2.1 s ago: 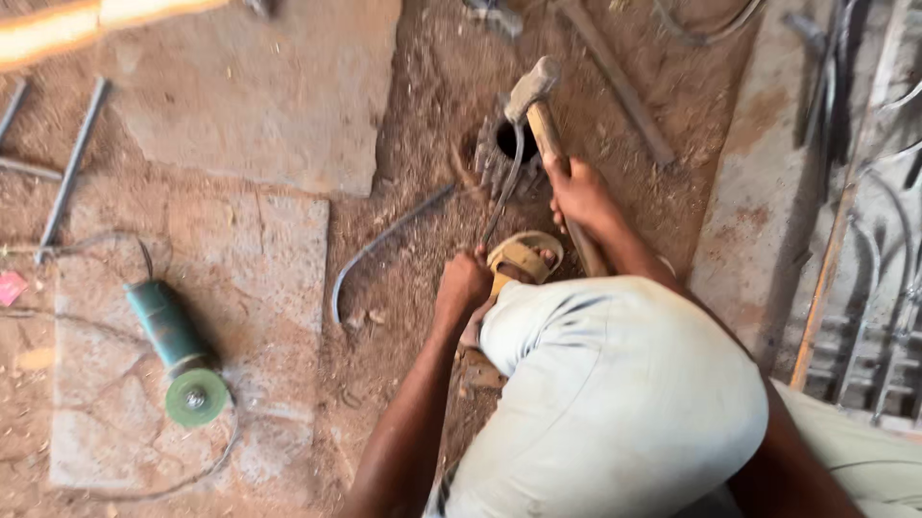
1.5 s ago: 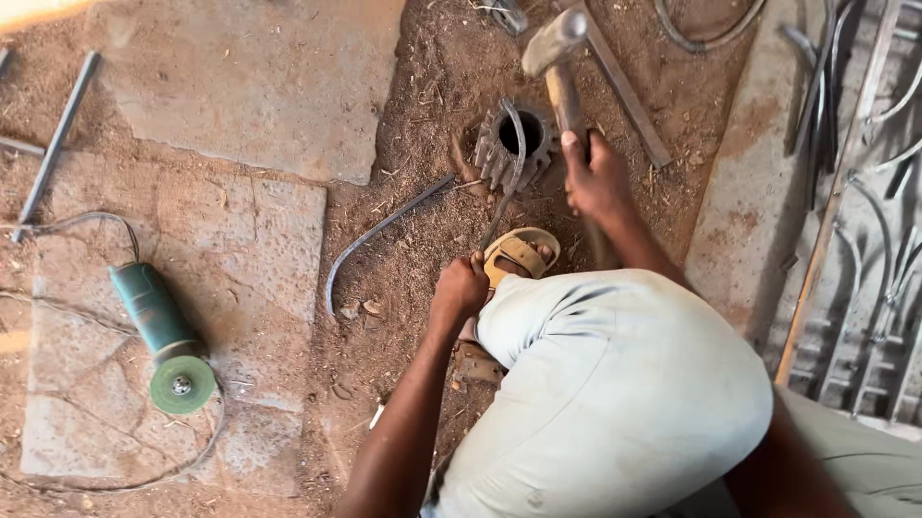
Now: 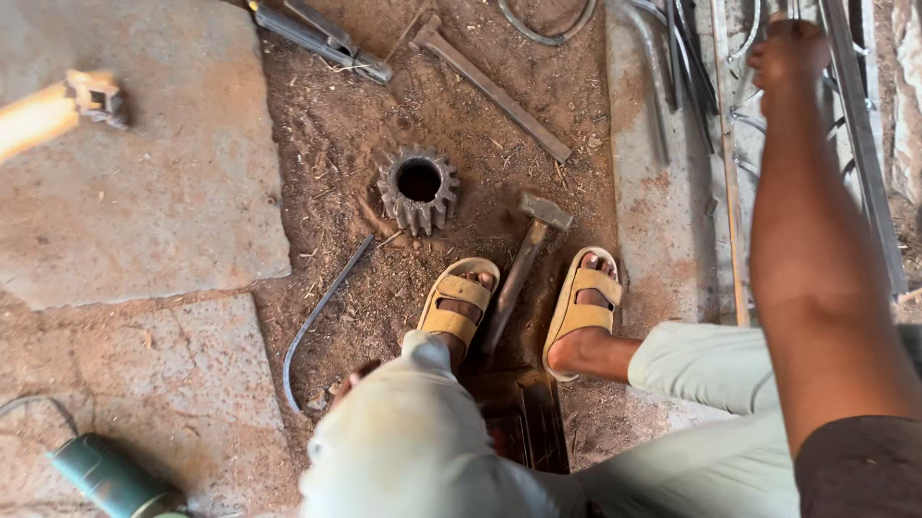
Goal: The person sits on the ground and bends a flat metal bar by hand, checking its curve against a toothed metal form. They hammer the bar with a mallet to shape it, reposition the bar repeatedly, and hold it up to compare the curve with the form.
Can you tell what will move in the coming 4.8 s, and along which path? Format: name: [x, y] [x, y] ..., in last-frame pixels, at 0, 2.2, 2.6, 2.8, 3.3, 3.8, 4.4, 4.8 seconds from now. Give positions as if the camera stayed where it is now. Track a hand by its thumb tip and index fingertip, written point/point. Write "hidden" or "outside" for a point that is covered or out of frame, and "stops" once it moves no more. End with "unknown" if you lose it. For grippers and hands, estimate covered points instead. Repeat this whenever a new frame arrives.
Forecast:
wooden-handled hammer: [524, 262] [484, 270] [367, 339] stops
flat metal bar: hidden hidden [6, 351] [195, 325] [310, 321] [320, 313] stops
right hand: [767, 13]/[763, 18] [547, 244]/[579, 247] [504, 215]/[524, 190] [383, 235]/[380, 222] [370, 237]/[360, 236] [387, 238]/[378, 235] [385, 226]/[383, 231] [389, 228]/[386, 231]

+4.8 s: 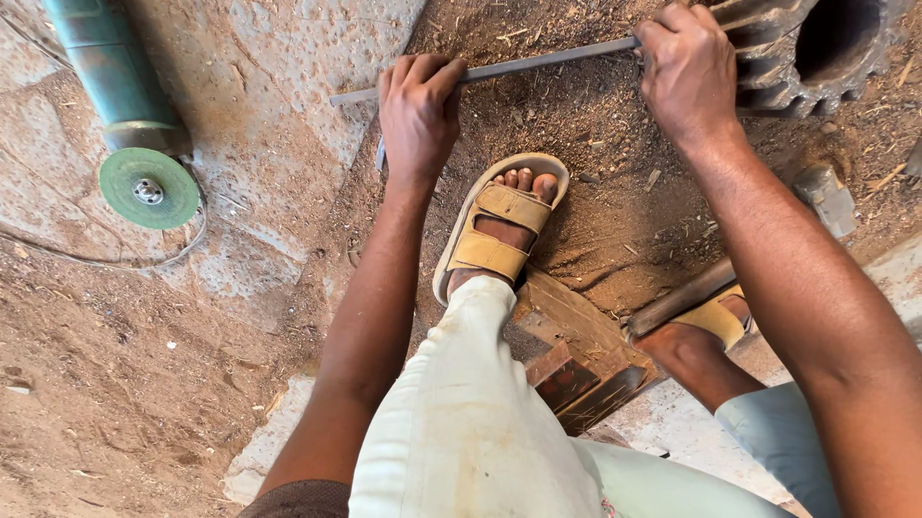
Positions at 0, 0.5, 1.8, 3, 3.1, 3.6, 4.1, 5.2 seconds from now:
flat metal bar: [497, 69] [498, 71] [501, 71] [495, 72] [495, 72] [496, 73] [493, 71] [781, 8]
left hand: [465, 78]/[460, 64] [465, 83]/[463, 67] [464, 90]/[465, 61] [436, 149]/[430, 117] [434, 140]/[428, 103] [438, 89]/[434, 74] [436, 82]/[435, 76] [661, 70]/[632, 100]
right hand: [657, 34]/[647, 33] [659, 29]/[646, 34] [655, 34]/[641, 33] [655, 101]/[666, 73] [660, 78]/[671, 48] [670, 34]/[648, 35] [650, 29]/[641, 36] [725, 23]/outside

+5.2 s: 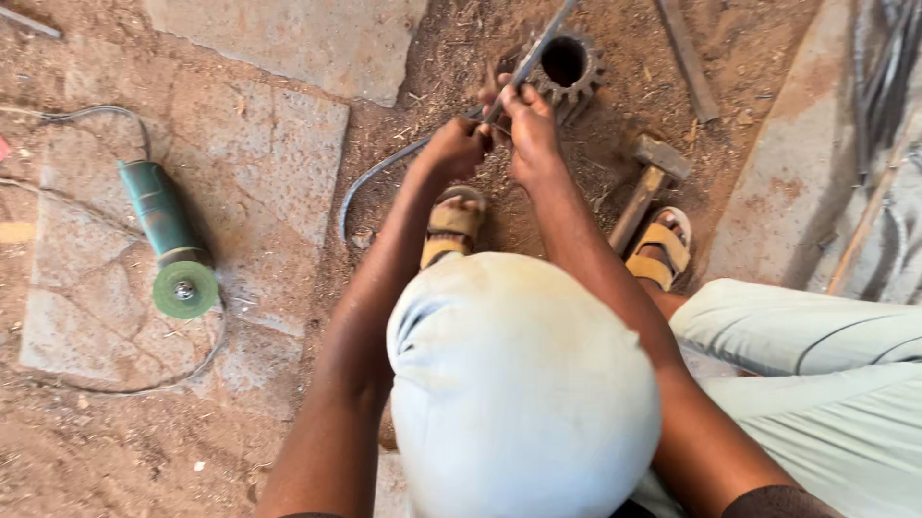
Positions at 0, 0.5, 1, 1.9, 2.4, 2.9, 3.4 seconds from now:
wooden-handled hammer: [641, 199] [638, 208] [646, 154] outside [628, 43] [638, 45] [803, 5]
flat metal bar: [527, 65] [565, 66] [567, 65] [567, 66] [561, 70] [563, 61] [555, 74]
left hand: [493, 121]/[490, 147] [514, 114]/[500, 136] [514, 115]/[500, 132] [527, 115]/[510, 129] [527, 120]/[515, 136] [525, 114]/[511, 128] [521, 129]/[503, 141]
right hand: [504, 82]/[495, 73] [617, 221]/[643, 231] [626, 180]/[630, 186] outside [629, 57]/[632, 65] [628, 59]/[626, 68] outside

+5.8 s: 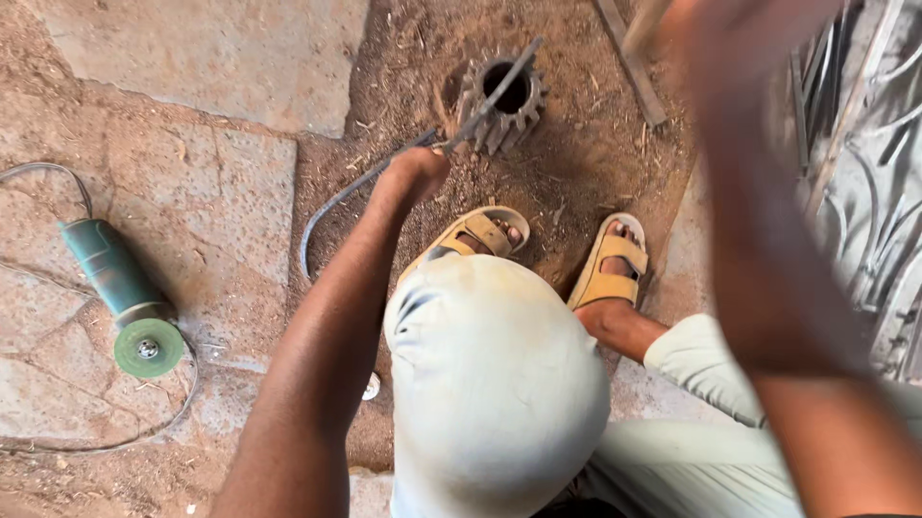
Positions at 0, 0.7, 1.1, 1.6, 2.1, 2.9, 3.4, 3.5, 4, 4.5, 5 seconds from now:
wooden-handled hammer: [651, 22] [682, 22] [599, 50] [544, 117] [543, 114] [542, 111] outside outside [615, 159] [597, 175] [644, 12]
flat metal bar: [483, 111] [479, 109] [467, 110] [460, 117] [456, 114] [437, 107] [434, 100] [435, 100] [433, 114] [472, 105] [480, 107]
left hand: [437, 158]/[433, 171] [434, 151]/[428, 167] [430, 143]/[421, 158] [426, 145]/[416, 164] [415, 145]/[403, 168] [404, 116]/[387, 141] [390, 103]/[372, 127] [393, 102]/[374, 125] [386, 132]/[368, 162] [435, 139]/[425, 171] [447, 145]/[438, 169]
right hand: outside outside [593, 45]/[609, 70] [521, 117]/[535, 121] outside [531, 110]/[552, 109] outside [593, 34]/[584, 29] [614, 147]/[597, 170] [586, 173]/[585, 187] [571, 73]/[577, 63]

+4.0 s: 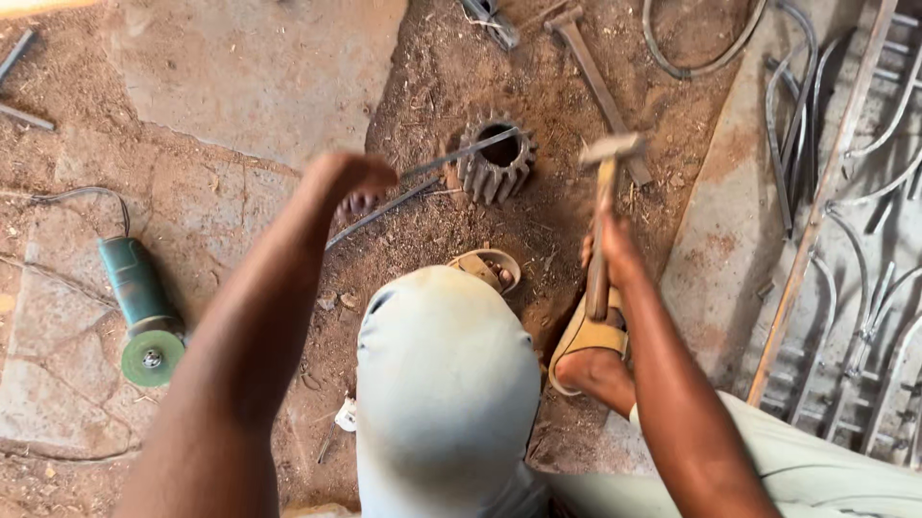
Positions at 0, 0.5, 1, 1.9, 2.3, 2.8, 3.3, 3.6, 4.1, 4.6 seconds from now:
wooden-handled hammer: [604, 213] [577, 218] [525, 64] [546, 154] [629, 130] [565, 169] [562, 238] [315, 235] stops
flat metal bar: [436, 164] [473, 159] [480, 160] [462, 159] [459, 158] [472, 167] [457, 138] [437, 118] [358, 222] [369, 228]
left hand: [393, 178]/[375, 203] [437, 187]/[427, 215] [447, 192]/[439, 214] [438, 176]/[423, 195] [413, 168]/[396, 195] [430, 185]/[416, 213] [435, 185]/[439, 224] [423, 184]/[465, 205] [316, 310]/[298, 302] [321, 300]/[305, 292]
right hand: [602, 202]/[588, 222] [576, 224]/[576, 237] [542, 128]/[552, 122] [563, 150]/[561, 170] [754, 52]/[720, 49] [586, 158]/[579, 182] [573, 228]/[578, 245] [439, 166]/[440, 155] [394, 212]/[385, 206] [395, 218]/[384, 214]

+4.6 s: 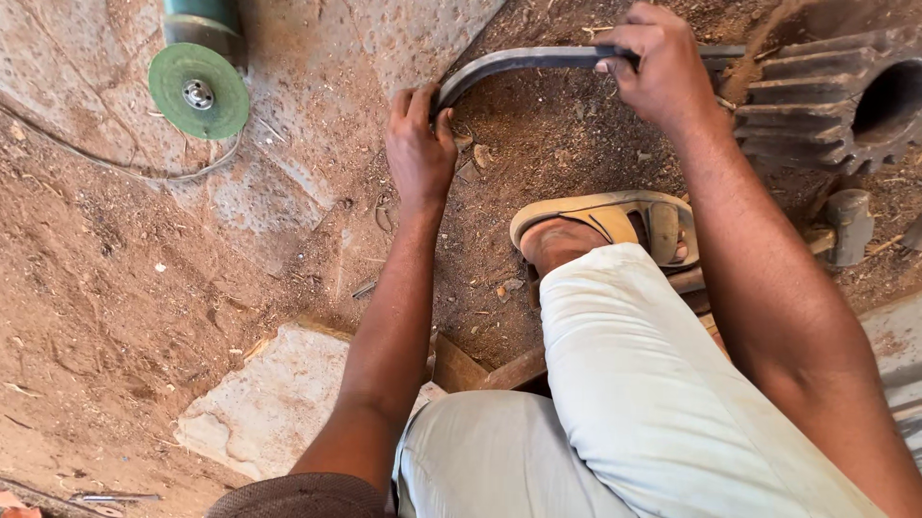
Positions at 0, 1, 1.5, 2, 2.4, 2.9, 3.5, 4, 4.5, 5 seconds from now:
flat metal bar: [569, 56] [571, 63] [591, 63] [577, 63] [569, 63] stops
left hand: [447, 112]/[434, 89] [472, 105]/[456, 74] [525, 60]/[522, 58] [498, 74]/[498, 44] [459, 111]/[443, 82] [458, 107]/[445, 84] [457, 100]/[447, 83] [437, 178]/[436, 168] [483, 215]/[482, 202] [485, 218]/[485, 207]
right hand: [608, 63]/[601, 48] [591, 59]/[591, 49] [672, 61]/[674, 58] [678, 64]/[679, 60] [689, 60]/[685, 60] [606, 80]/[612, 61] [587, 60]/[591, 55] [543, 77]/[542, 48] [536, 69]/[536, 52] [533, 69]/[532, 56]

